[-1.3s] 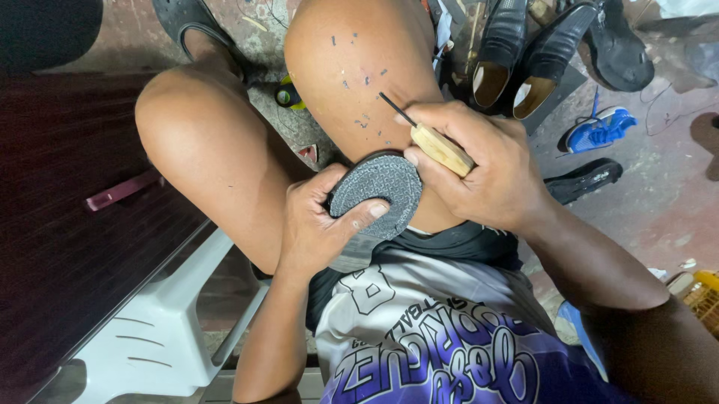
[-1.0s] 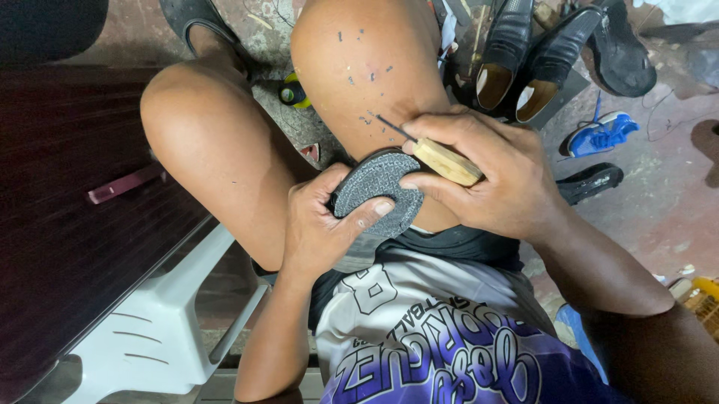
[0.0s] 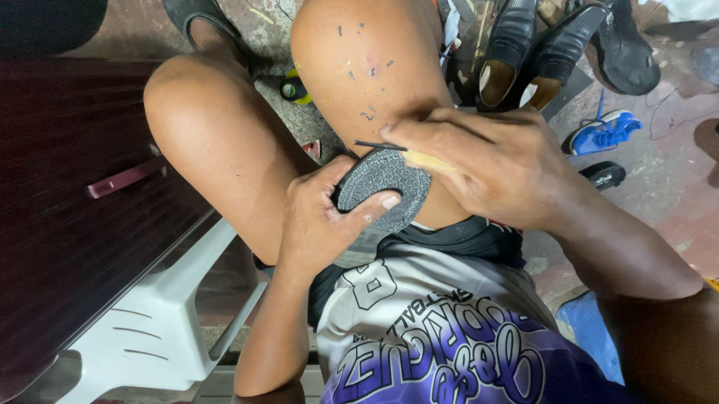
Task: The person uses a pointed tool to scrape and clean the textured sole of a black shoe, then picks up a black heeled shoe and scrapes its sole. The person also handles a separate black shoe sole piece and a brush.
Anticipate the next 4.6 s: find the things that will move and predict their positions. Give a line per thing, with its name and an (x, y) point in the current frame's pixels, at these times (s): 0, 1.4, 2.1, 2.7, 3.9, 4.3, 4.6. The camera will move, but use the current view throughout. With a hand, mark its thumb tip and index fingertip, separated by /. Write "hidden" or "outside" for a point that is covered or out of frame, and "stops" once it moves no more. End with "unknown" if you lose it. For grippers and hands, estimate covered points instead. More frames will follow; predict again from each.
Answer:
wooden-handled pointed tool: (418, 158) (457, 141) (451, 145) (462, 140) (471, 159) (437, 198) (438, 198)
left hand: (392, 197)/(375, 179) (397, 171)/(397, 145) (378, 169)/(371, 147) (388, 181)/(405, 155) (377, 185)/(352, 163) (380, 184)/(366, 175) (382, 183)/(369, 170)
right hand: (413, 163)/(401, 129) (416, 182)/(426, 110) (411, 190)/(421, 115) (414, 185)/(430, 104) (454, 169)/(451, 121) (431, 205)/(424, 168) (435, 205)/(423, 169)

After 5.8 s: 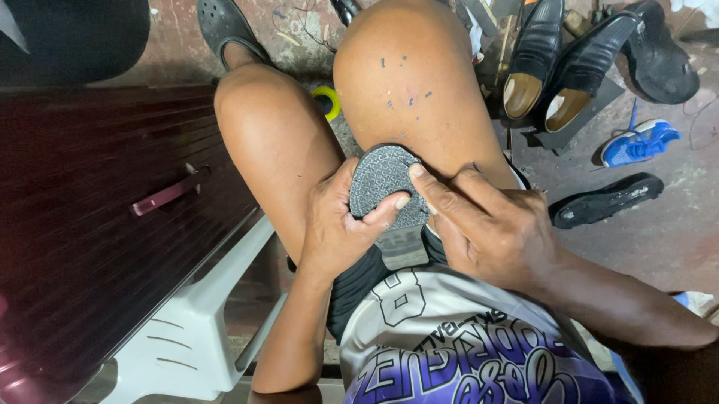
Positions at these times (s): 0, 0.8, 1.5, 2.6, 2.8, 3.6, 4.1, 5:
wooden-handled pointed tool: (434, 206) (458, 206) (449, 203) (472, 201) (465, 200) (444, 189) (463, 178) (458, 193)
left hand: (403, 197)/(387, 172) (403, 202)/(396, 172) (411, 204)/(397, 169) (407, 211)/(398, 181) (407, 210)/(397, 176) (408, 210)/(399, 175) (411, 215)/(401, 182) (416, 214)/(408, 177)
right hand: (445, 207)/(420, 170) (457, 207)/(435, 173) (457, 207)/(424, 172) (470, 204)/(439, 175) (472, 204)/(437, 175) (450, 196)/(411, 174) (450, 186)/(423, 165) (463, 198)/(427, 177)

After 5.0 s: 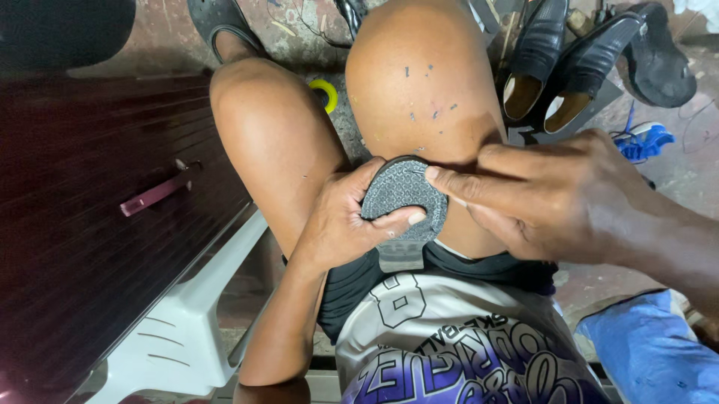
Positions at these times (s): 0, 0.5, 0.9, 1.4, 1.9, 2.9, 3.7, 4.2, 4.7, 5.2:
black shoe with textured gray sole: (403, 206) (396, 202) (403, 227) (400, 215) (405, 217) (401, 214) (401, 215) (400, 207) (415, 206) (404, 203)
wooden-handled pointed tool: (466, 196) (459, 173) (488, 214) (465, 205) (485, 200) (467, 202) (475, 184) (490, 202) (498, 188) (514, 212)
left hand: (420, 215)/(412, 177) (411, 208)/(404, 175) (424, 244)/(416, 199) (425, 232)/(417, 185) (430, 234)/(420, 187) (427, 230)/(416, 187) (425, 215)/(395, 190) (432, 226)/(405, 178) (443, 232)/(419, 184) (430, 235)/(387, 188)
right hand: (470, 201)/(435, 180) (474, 172)/(427, 165) (487, 220)/(453, 201) (473, 206)/(436, 189) (480, 209)/(450, 187) (482, 198)/(438, 185) (486, 185)/(445, 175) (491, 200)/(462, 181) (489, 199)/(458, 178) (498, 216)/(486, 190)

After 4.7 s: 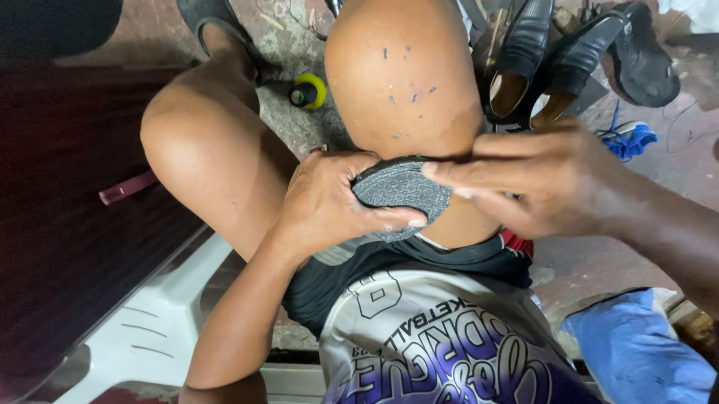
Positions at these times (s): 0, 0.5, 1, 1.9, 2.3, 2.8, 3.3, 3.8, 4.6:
black shoe with textured gray sole: (393, 202) (382, 198) (378, 196) (381, 196) (376, 193) (377, 195) (351, 204) (305, 178) (309, 170)
wooden-handled pointed tool: (472, 184) (486, 207) (466, 204) (480, 183) (467, 199) (459, 190) (462, 189) (448, 187) (424, 179)
left hand: (420, 227)/(398, 181) (406, 229)/(367, 184) (405, 220)/(375, 171) (406, 219)/(370, 171) (402, 215)/(368, 172) (406, 219)/(376, 166) (379, 274)/(374, 278) (347, 197)/(333, 165) (343, 185)/(324, 146)
right hand: (464, 196)/(433, 174) (472, 211)/(459, 186) (461, 207)/(437, 180) (463, 191)/(440, 171) (461, 204)/(439, 176) (462, 189)/(421, 169) (461, 186)/(430, 165) (435, 186)/(414, 159) (423, 176)/(388, 153)

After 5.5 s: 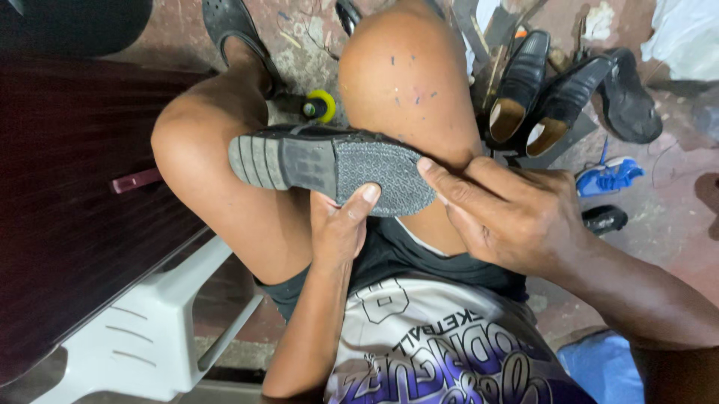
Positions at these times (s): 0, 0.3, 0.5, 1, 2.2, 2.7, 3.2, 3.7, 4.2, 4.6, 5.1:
black shoe with textured gray sole: (336, 168) (335, 172) (333, 170) (324, 162) (277, 212) (298, 192) (368, 230) (352, 190) (353, 189) (355, 186) (351, 177)
wooden-handled pointed tool: (453, 195) (415, 182) (400, 171) (465, 153) (366, 112) (397, 77) (354, 87) (430, 232) (425, 235) (421, 231) (403, 214)
left hand: (373, 193)/(361, 156) (379, 195)/(364, 155) (383, 191)/(377, 167) (322, 188)/(338, 169) (291, 252)/(322, 235) (351, 236)/(383, 220) (325, 225)/(353, 174) (321, 163)/(340, 137) (322, 165)/(342, 138) (325, 163)/(349, 143) (329, 165)/(345, 143)
right hand: (457, 197)/(429, 168) (414, 186)/(374, 161) (407, 182)/(371, 156) (476, 159)/(464, 128) (340, 135)/(337, 113) (374, 104)/(369, 77) (340, 126)/(330, 110) (422, 228)/(415, 190) (416, 232)/(404, 202) (415, 229)/(406, 197) (405, 214)/(394, 179)

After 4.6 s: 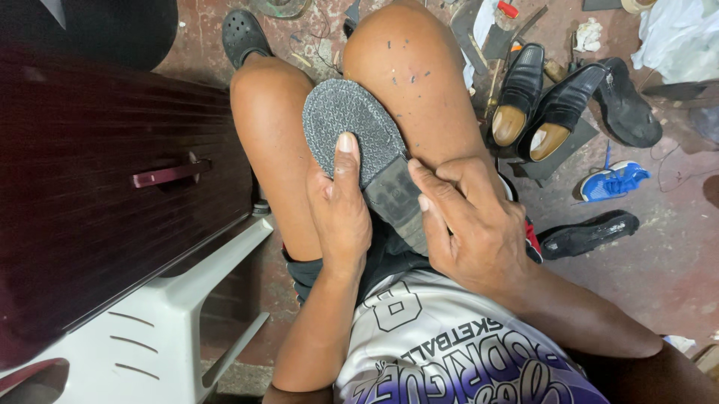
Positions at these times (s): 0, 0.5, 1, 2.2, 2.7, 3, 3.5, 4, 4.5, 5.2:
black shoe with textured gray sole: (368, 163) (364, 155) (363, 160) (370, 165) (368, 163) (367, 174) (369, 168) (365, 164) (379, 177) (385, 177)
wooden-handled pointed tool: (433, 200) (414, 185) (404, 150) (421, 188) (399, 164) (401, 152) (430, 194) (399, 169) (442, 166) (434, 195)
left hand: (342, 139)/(362, 124) (344, 143)/(358, 125) (346, 143)/(354, 119) (354, 154)/(358, 130) (358, 154)/(362, 133) (358, 158)/(356, 129) (353, 157)/(353, 134) (363, 157)/(361, 137) (370, 172)/(353, 135) (378, 170)/(357, 145)
right hand: (427, 201)/(417, 167) (416, 187)/(406, 151) (389, 141)/(375, 110) (413, 184)/(399, 146) (399, 165)/(387, 128) (387, 140)/(372, 102) (422, 192)/(408, 160) (395, 164)/(384, 126) (439, 167)/(424, 131) (429, 194)/(417, 158)

